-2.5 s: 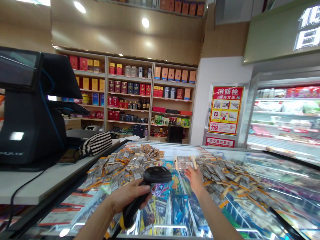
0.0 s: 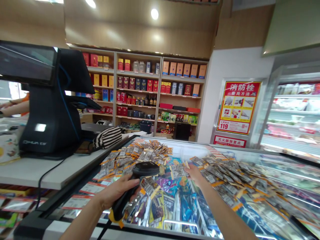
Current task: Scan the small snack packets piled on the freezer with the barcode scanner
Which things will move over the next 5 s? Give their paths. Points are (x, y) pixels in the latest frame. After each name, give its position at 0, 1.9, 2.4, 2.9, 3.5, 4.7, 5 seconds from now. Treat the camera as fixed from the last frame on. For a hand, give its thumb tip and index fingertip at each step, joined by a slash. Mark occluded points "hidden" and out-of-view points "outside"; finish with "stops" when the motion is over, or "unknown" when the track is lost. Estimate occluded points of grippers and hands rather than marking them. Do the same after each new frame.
black and yellow barcode scanner: (134, 183) (113, 189) (121, 194) (143, 190) (153, 188) (152, 184) (152, 182)
small orange-edged snack packet: hidden (151, 186) (170, 176) (187, 167) (192, 165) (187, 163) (186, 162)
left hand: (140, 179)/(139, 187) (120, 181)/(120, 188) (125, 191)/(131, 189) (150, 184)/(150, 187) (160, 186)/(161, 190) (159, 183)/(158, 188) (158, 182)/(157, 186)
right hand: (184, 168)/(184, 168) (152, 191)/(157, 185) (130, 182)/(129, 175) (194, 167)/(195, 164) (197, 166)/(197, 162) (193, 162)/(194, 158) (192, 162)/(192, 158)

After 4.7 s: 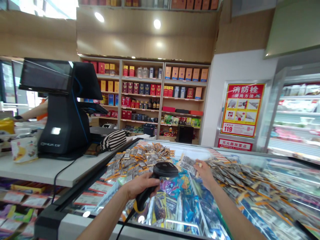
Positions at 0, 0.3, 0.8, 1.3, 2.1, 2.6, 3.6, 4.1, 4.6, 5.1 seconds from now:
black and yellow barcode scanner: (154, 183) (154, 181) (143, 177) (121, 186) (156, 172) (157, 177) (110, 180) (124, 181) (142, 179) (145, 181)
small orange-edged snack packet: (189, 165) (187, 164) (228, 163) hidden hidden hidden hidden hidden hidden hidden
small orange-edged snack packet: hidden hidden hidden (168, 172) (187, 159) (189, 159) hidden hidden hidden hidden
small orange-edged snack packet: hidden hidden hidden hidden hidden hidden (126, 205) (152, 196) (173, 190) (190, 185)
left hand: (160, 182)/(159, 186) (160, 181)/(159, 185) (149, 174)/(148, 178) (129, 182)/(127, 189) (161, 168)/(160, 174) (162, 175)/(162, 181) (117, 173)/(117, 181) (130, 175)/(130, 184) (148, 175)/(148, 181) (151, 177)/(151, 185)
right hand: (194, 164)/(195, 161) (192, 164)/(193, 160) (232, 161)/(236, 159) (173, 170)/(177, 170) (191, 160)/(192, 160) (193, 160)/(194, 161) (130, 208)/(132, 190) unknown

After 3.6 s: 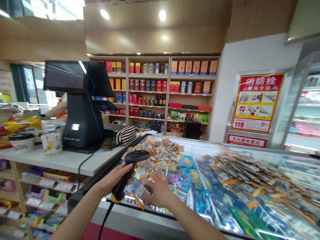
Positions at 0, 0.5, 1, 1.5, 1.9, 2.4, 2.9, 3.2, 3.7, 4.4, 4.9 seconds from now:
black and yellow barcode scanner: (128, 171) (140, 172) (157, 171) (159, 173) (163, 173) (169, 173) (159, 167) (154, 168) (147, 171) (166, 171) (162, 171)
small orange-edged snack packet: (142, 193) (165, 187) (184, 183) (201, 178) (204, 165) (200, 161) (244, 159) hidden hidden hidden hidden
small orange-edged snack packet: hidden hidden hidden hidden hidden hidden hidden hidden (184, 162) (191, 162) (189, 162)
left hand: (134, 165)/(134, 171) (146, 167)/(146, 175) (162, 167)/(162, 173) (165, 169)/(165, 177) (169, 169)/(169, 176) (174, 168)/(173, 175) (164, 162)/(164, 170) (159, 162)/(159, 173) (153, 167)/(152, 175) (171, 166)/(171, 172) (166, 166)/(166, 173)

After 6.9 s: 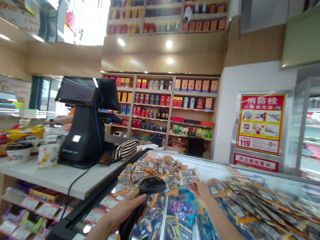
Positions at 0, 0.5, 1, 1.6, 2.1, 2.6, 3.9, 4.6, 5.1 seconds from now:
black and yellow barcode scanner: (140, 203) (153, 209) (168, 206) (165, 205) (159, 204) (124, 203) (151, 203) (141, 197) (124, 200)
small orange-edged snack packet: (189, 177) (196, 181) (199, 182) (207, 181) (204, 180) hidden hidden hidden hidden
small orange-edged snack packet: hidden hidden hidden hidden hidden hidden (186, 184) (227, 183) hidden
left hand: (147, 193)/(147, 203) (161, 201)/(160, 208) (175, 200)/(173, 207) (174, 201)/(171, 208) (167, 197)/(167, 205) (133, 195)/(134, 202) (158, 198)/(157, 206) (146, 188)/(146, 198) (131, 191)/(134, 200)
right hand: (191, 177)/(193, 177) (198, 186)/(201, 186) (201, 185)/(202, 186) (208, 184)/(211, 185) (207, 183)/(209, 184) unknown

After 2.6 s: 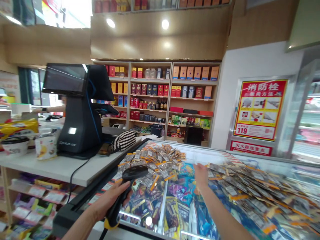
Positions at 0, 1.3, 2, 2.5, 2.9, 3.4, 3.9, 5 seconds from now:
black and yellow barcode scanner: (123, 189) (148, 188) (139, 183) (123, 186) (106, 194) (133, 191) (148, 188) (129, 188)
small orange-edged snack packet: hidden (184, 170) (222, 168) hidden hidden hidden hidden hidden
small orange-edged snack packet: hidden hidden hidden hidden (149, 179) (175, 170) (192, 170) hidden
left hand: (131, 182)/(133, 188) (156, 183)/(155, 191) (144, 175)/(145, 184) (130, 178)/(133, 186) (115, 184)/(118, 192) (141, 184)/(142, 191) (155, 182)/(155, 189) (136, 181)/(136, 187)

